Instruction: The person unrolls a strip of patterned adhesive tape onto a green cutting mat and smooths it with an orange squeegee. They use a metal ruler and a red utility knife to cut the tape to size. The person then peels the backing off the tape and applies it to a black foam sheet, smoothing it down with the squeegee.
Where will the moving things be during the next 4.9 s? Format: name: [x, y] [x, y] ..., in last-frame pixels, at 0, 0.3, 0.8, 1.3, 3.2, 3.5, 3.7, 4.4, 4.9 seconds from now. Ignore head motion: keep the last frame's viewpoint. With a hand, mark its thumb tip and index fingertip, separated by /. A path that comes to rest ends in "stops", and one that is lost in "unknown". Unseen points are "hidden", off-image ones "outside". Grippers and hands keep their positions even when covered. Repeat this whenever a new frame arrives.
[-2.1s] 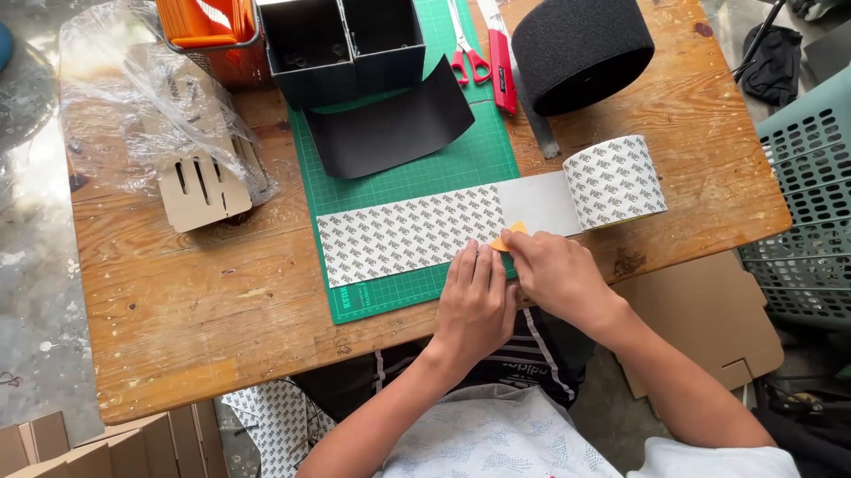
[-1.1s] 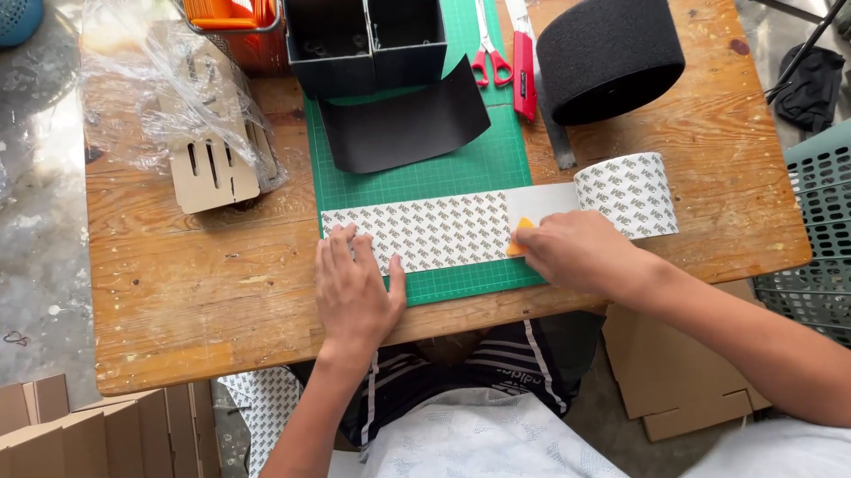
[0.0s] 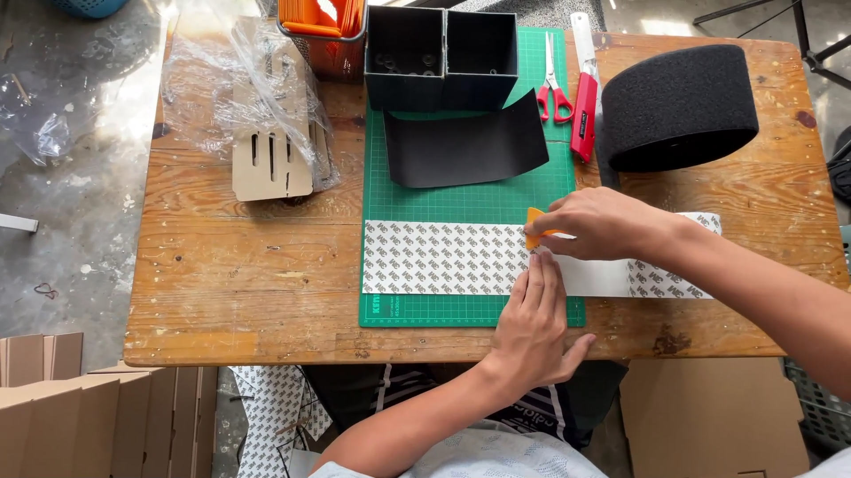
orange squeegee: [535, 227] [486, 226] [377, 220] [624, 178] [437, 284] [433, 222] [432, 211] [419, 212] [419, 212]
roll of patterned tape: [675, 259] [675, 259] [675, 259] [675, 259] [675, 259] [675, 259] [675, 259] [674, 253] [725, 256]
patterned tape strip: [453, 259] [454, 259] [455, 270] [455, 268] [515, 264] [515, 267] [513, 272] [499, 257] [497, 253]
left hand: [591, 338]/[557, 269] [593, 341]/[554, 268] [596, 338]/[555, 289] [598, 339]/[588, 271] [519, 334]/[509, 284] [519, 342]/[504, 295] [518, 344]/[501, 294] [533, 281]/[536, 261] [538, 277]/[568, 261]
right hand: [545, 241]/[533, 242] [494, 240]/[484, 241] [379, 230]/[379, 235] [579, 201]/[624, 178] [533, 331]/[516, 271] [438, 249]/[437, 241] [444, 227]/[439, 215] [664, 260]/[722, 219] [731, 268]/[795, 235]

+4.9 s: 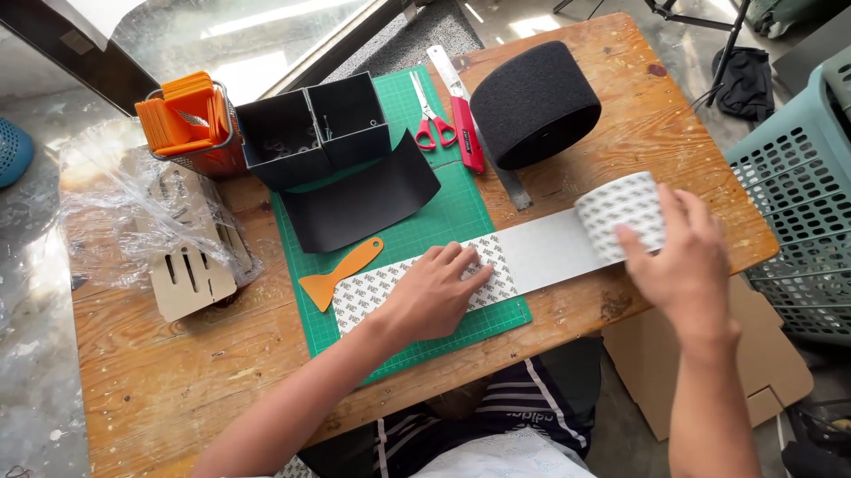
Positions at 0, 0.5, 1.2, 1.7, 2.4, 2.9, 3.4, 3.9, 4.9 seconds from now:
orange squeegee: [340, 272] [340, 272] [332, 291] [404, 97] [391, 108] stops
roll of patterned tape: [622, 218] [623, 216] [598, 224] stops
red utility knife: [467, 133] [467, 133] [467, 133] [467, 133] [466, 106] [465, 138] [479, 176] stops
left hand: [469, 293]/[490, 270] [467, 300]/[484, 278] [462, 297]/[472, 294] [467, 300]/[480, 277] stops
right hand: [622, 231]/[663, 184] [616, 191]/[633, 177] [363, 285]/[356, 269] [410, 97]/[416, 102] [458, 140]/[457, 139] [481, 161]/[491, 151] [498, 207]/[517, 187] [506, 204]/[521, 183] [503, 203]/[509, 188]

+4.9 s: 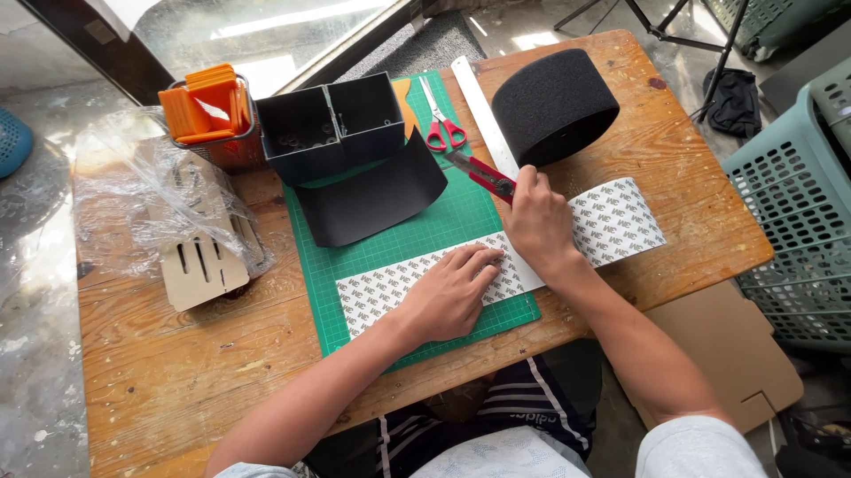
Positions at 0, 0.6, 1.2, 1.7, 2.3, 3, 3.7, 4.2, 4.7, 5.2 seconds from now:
roll of patterned tape: [616, 222] [616, 222] [616, 222] [616, 222] [592, 226] stops
red utility knife: [487, 178] [548, 379] [585, 323] [577, 322] [595, 271] [535, 355] [539, 351] [542, 346] stops
metal ruler: [495, 135] [539, 275] [551, 271] [550, 270] [547, 267] [556, 258] [564, 258] [569, 254] stops
left hand: [474, 294]/[496, 273] [477, 289]/[500, 258] [485, 292]/[505, 257] stops
right hand: [514, 201]/[521, 185] [543, 386]/[555, 389] [555, 331]/[583, 334] [552, 287]/[589, 316] [574, 248]/[612, 279] [523, 315]/[548, 340] [523, 313]/[549, 340] [524, 314]/[549, 331] stops

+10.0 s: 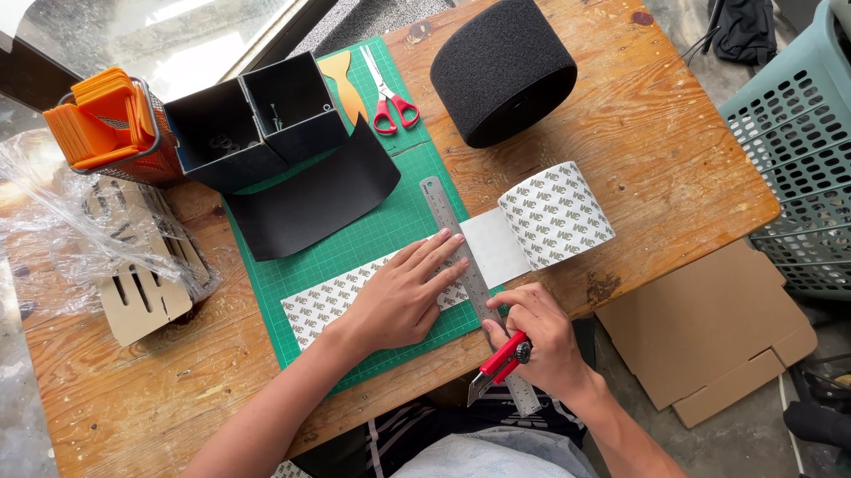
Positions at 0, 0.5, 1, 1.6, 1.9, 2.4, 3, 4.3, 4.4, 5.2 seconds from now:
red utility knife: [501, 362] [500, 363] [513, 304] [485, 253] [475, 250] [474, 251] [483, 266] [543, 235] [546, 233] [414, 167]
metal ruler: [480, 296] [480, 296] [477, 297] [474, 300] [474, 301] [474, 300] [473, 299] [469, 311] [465, 312] [464, 318]
left hand: [440, 299]/[468, 262] [440, 298]/[468, 263] [442, 299]/[465, 265] [429, 301]/[462, 268] [429, 302]/[460, 269] [429, 301]/[462, 268] [433, 300]/[464, 264] [422, 304]/[451, 277] [420, 304]/[447, 280] [418, 305]/[436, 284]
right hand: [486, 320]/[515, 337] [486, 320]/[515, 337] [498, 338]/[506, 341] [494, 286]/[494, 253] [489, 282]/[485, 242] [487, 283]/[483, 238] [492, 312]/[483, 260] [545, 276]/[546, 217] [547, 274]/[548, 215] [429, 206]/[433, 160]

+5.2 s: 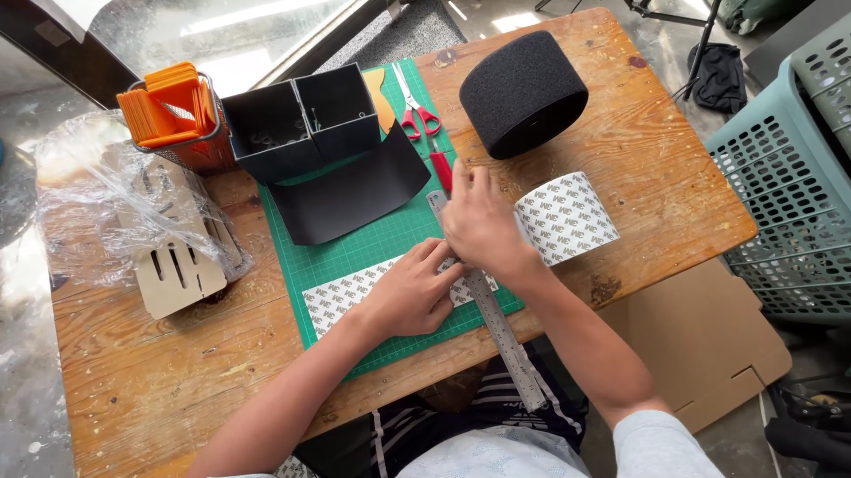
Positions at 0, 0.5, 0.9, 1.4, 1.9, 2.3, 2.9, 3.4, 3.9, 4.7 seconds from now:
roll of patterned tape: [566, 218] [564, 221] [532, 238] [562, 43] [447, 22] [449, 54] stops
red utility knife: [443, 171] [442, 211] [442, 211] [442, 211] [442, 211] [442, 211] [442, 211] [442, 211] [442, 211] [446, 199]
metal ruler: [485, 300] [485, 300] [485, 300] [485, 300] [485, 300] [485, 300] [497, 294] [553, 286] [550, 222] [467, 145]
left hand: [442, 296]/[461, 276] [442, 294]/[467, 276] [442, 293]/[468, 273] [450, 291]/[469, 268] [445, 294]/[463, 272] [447, 291]/[464, 270] [449, 291]/[474, 260] [451, 293]/[482, 254] [447, 295]/[473, 260] [439, 293]/[469, 261]
right hand: [456, 207]/[461, 166] [543, 248]/[602, 190] [510, 262]/[574, 186] [569, 50]/[598, 21] [432, 42]/outside [437, 59]/[474, 23] [518, 360]/[525, 333] [608, 333]/[609, 317] [603, 279]/[606, 268] [453, 214]/[470, 200]

